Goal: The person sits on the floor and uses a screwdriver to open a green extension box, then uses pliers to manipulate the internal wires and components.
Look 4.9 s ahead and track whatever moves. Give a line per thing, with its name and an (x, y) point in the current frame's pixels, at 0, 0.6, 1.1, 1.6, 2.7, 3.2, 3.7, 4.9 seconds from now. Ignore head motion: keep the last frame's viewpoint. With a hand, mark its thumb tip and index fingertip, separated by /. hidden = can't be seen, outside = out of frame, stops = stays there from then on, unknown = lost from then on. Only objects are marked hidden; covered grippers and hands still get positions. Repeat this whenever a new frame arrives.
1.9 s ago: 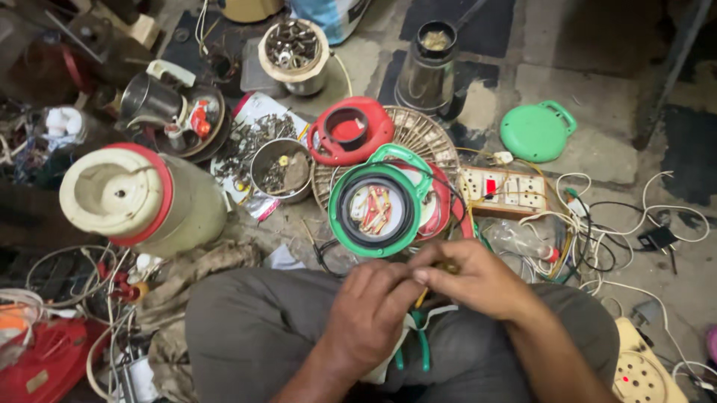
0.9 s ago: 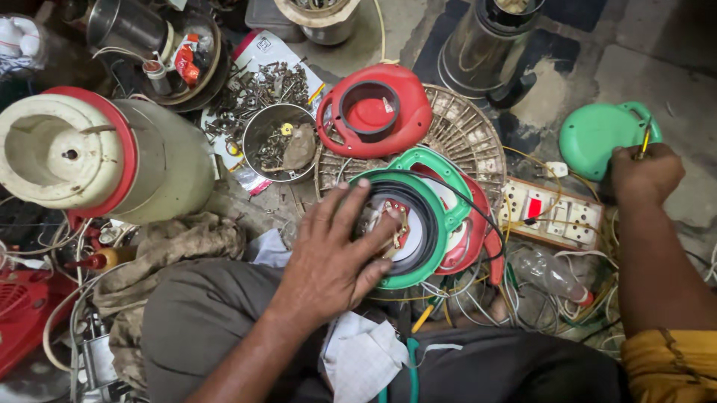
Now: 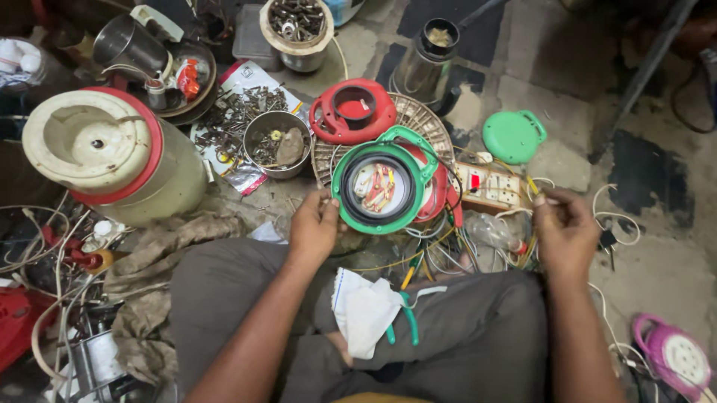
yellow tester screwdriver: (537, 194) (464, 247) (444, 312) (457, 388) hidden hidden hidden hidden
white cloth: (364, 311) (364, 311) (364, 311) (378, 328) hidden (353, 336) (349, 329) (349, 329)
white plug on black cord: (554, 208) (554, 208) (554, 208) (554, 208) (554, 208) (554, 208) (597, 176) (367, 140)
left hand: (336, 201)/(336, 195) (338, 192)/(333, 185) (334, 190)/(326, 181) (400, 275)/(410, 262) (383, 360)/(390, 339) (356, 309)/(362, 295) (349, 309)/(357, 302) (339, 126)/(345, 127)
right hand: (541, 203)/(548, 195) (445, 248)/(453, 237) (448, 317)/(447, 297) outside/(470, 394) (569, 234)/(566, 221) (615, 257)/(621, 248) (611, 172)/(614, 184) (433, 142)/(431, 121)

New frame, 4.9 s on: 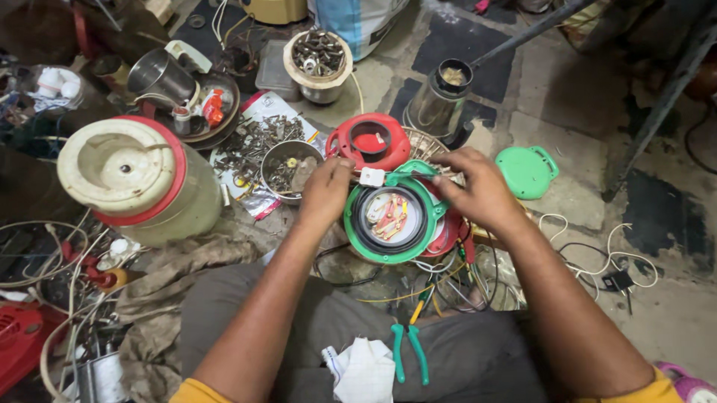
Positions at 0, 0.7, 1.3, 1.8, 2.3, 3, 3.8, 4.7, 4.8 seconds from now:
test probe with black grip: (303, 255) (303, 255) (287, 231) (272, 209) (275, 299) (248, 252) (248, 251) (266, 239) (266, 241)
test probe with black grip: hidden hidden hidden hidden (341, 289) (259, 252) (264, 254) (281, 243) (281, 244)
white plug with yellow wire: (494, 187) (494, 187) (494, 187) (494, 187) (494, 187) (494, 187) (494, 187) (539, 217) (538, 218)
left hand: (344, 164)/(350, 164) (267, 237)/(265, 234) (302, 237)/(297, 236) (291, 233)/(287, 225) (282, 314)/(297, 306) (262, 272)/(276, 268) (250, 297)/(266, 271) (268, 273)/(279, 263) (267, 273)/(279, 261)
right hand: (437, 180)/(434, 160) (463, 306)/(459, 294) (407, 332)/(403, 322) (402, 336)/(396, 328) (329, 307)/(326, 322) (373, 305)/(371, 299) (532, 200)/(538, 199) (538, 221)/(540, 212) (538, 225)/(538, 216)

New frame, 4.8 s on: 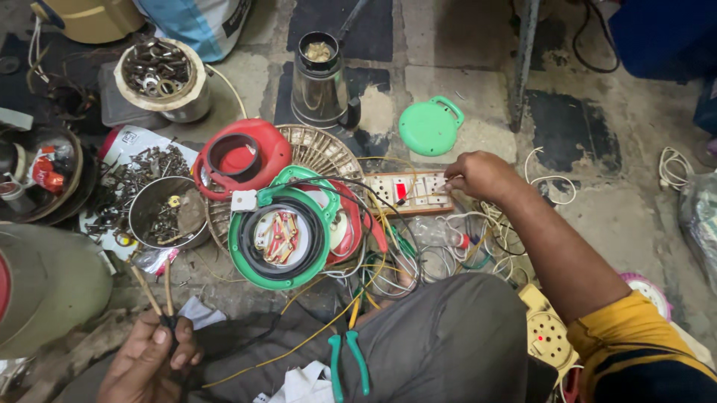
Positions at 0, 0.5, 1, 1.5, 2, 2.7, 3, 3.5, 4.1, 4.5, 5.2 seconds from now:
test probe with black grip: (150, 296) (148, 298) (167, 291) (191, 284) (217, 252) (194, 238) (199, 231) (203, 231) (203, 233) (202, 233) (196, 230)
test probe with black grip: (169, 294) (168, 296) (235, 288) (309, 279) (300, 238) (305, 249) (308, 246) (310, 239) (291, 254) (309, 260) (306, 266)
left hand: (158, 334)/(173, 314) (159, 336)/(168, 314) (182, 335)/(188, 315) (197, 299)/(199, 277) (200, 292)/(199, 264) (181, 264)/(181, 247) (188, 258)/(188, 240) (190, 261)/(191, 241) (192, 260)/(191, 242) (193, 260)/(190, 243) (189, 261)/(185, 242)
right hand: (449, 188)/(449, 178) (445, 189)/(446, 177) (424, 201)/(429, 211) (315, 301)/(312, 284) (323, 266)/(321, 257) (337, 267)/(335, 254) (339, 264)/(338, 250) (340, 254)/(340, 240) (321, 270)/(321, 256) (335, 272)/(336, 258) (335, 279)/(335, 265)

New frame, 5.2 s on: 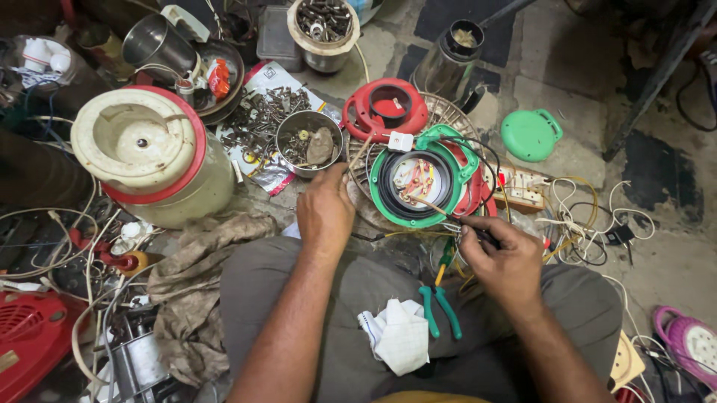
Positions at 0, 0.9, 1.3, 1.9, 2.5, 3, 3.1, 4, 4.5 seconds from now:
test probe with black grip: (441, 212) (439, 209) (439, 208) (438, 196) (435, 194) (435, 195) (435, 196) (442, 211) (441, 204)
right hand: (467, 229)/(468, 218) (464, 227)/(466, 215) (465, 225)/(467, 214) (457, 208)/(459, 199) (456, 208)/(457, 198) (456, 209)/(458, 199) (456, 211)/(458, 200) (459, 221)/(461, 212) (463, 220)/(464, 209)

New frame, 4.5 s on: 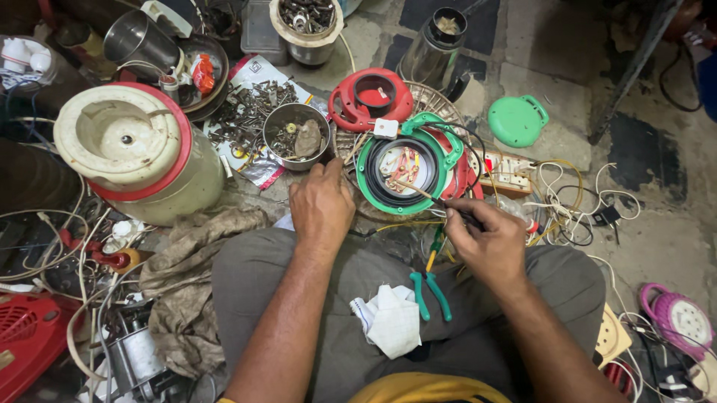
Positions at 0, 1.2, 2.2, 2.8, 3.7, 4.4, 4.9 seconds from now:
test probe with black grip: (352, 149) (353, 150) (353, 144) (353, 144) (353, 143) (349, 141) (329, 182)
test probe with black grip: (429, 197) (431, 199) (420, 181) (421, 176) (420, 179) (444, 198) (344, 186)
left hand: (341, 182)/(338, 161) (341, 180)/(339, 160) (341, 170)/(340, 152) (339, 173)/(340, 153) (339, 174)/(339, 152) (339, 167)/(336, 153) (346, 210)/(345, 205)
right hand: (450, 212)/(452, 201) (449, 213)/(451, 203) (438, 195)/(438, 186) (440, 190)/(441, 180) (440, 193)/(441, 183) (459, 211)/(457, 202) (402, 252)/(402, 230)

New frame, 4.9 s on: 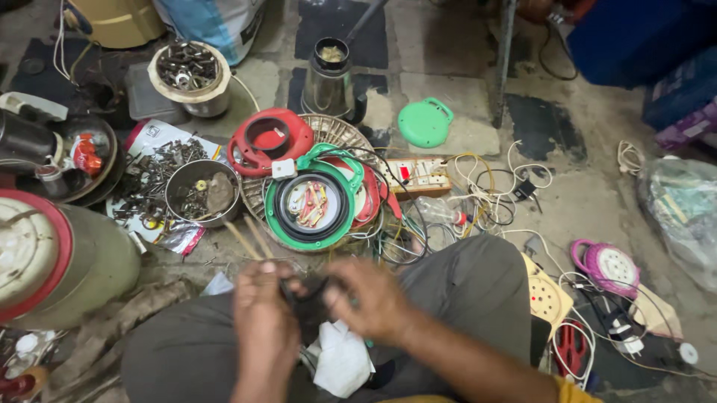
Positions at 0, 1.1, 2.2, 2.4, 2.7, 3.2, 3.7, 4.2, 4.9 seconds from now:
white plug on black cord: (283, 169) (283, 169) (295, 155) (295, 155) (292, 159) (293, 157) (285, 157) (294, 174) (212, 269)
test probe with black grip: (243, 243) (228, 233) hidden hidden hidden hidden hidden (238, 255) (238, 255)
test probe with black grip: (261, 242) (244, 226) hidden hidden hidden hidden hidden hidden hidden
left hand: (268, 265)/(267, 260) (239, 242)/(214, 239) (282, 162)/(291, 149) (280, 160)/(293, 152) (276, 161)/(290, 156) (278, 162)/(293, 155) (277, 161)/(287, 156) (278, 157)/(290, 165) (229, 288)/(236, 275)
right hand: (334, 291)/(329, 269) (455, 173)/(472, 180) (334, 127)/(321, 138) (335, 121)/(323, 133) (308, 146)/(305, 141) (324, 122)/(315, 124) (333, 120)/(307, 135) (329, 206)/(326, 206) (299, 350)/(294, 332)

